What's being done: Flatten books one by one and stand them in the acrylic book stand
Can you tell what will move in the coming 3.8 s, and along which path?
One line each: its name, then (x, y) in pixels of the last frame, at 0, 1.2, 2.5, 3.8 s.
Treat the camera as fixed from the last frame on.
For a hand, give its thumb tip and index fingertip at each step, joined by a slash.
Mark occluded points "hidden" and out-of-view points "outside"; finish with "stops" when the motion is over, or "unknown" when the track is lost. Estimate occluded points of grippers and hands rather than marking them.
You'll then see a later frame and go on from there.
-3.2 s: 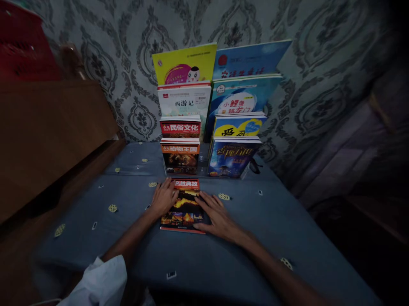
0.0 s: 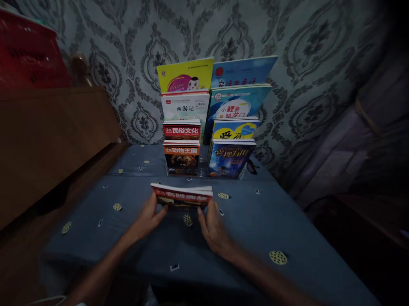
red and black paperback book (名胜典故): (182, 200) (185, 158) (186, 159) (182, 157)
right hand: (199, 209)/(198, 190) (199, 161)/(196, 160) (199, 165)/(196, 161) (193, 153)/(195, 138)

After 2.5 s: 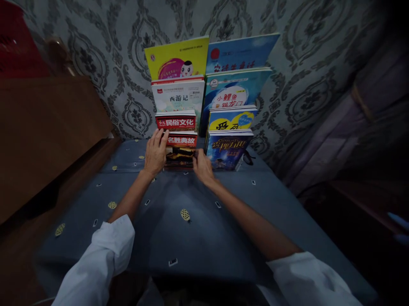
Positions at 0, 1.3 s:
right hand: (195, 158)/(192, 154) (188, 146)/(190, 129)

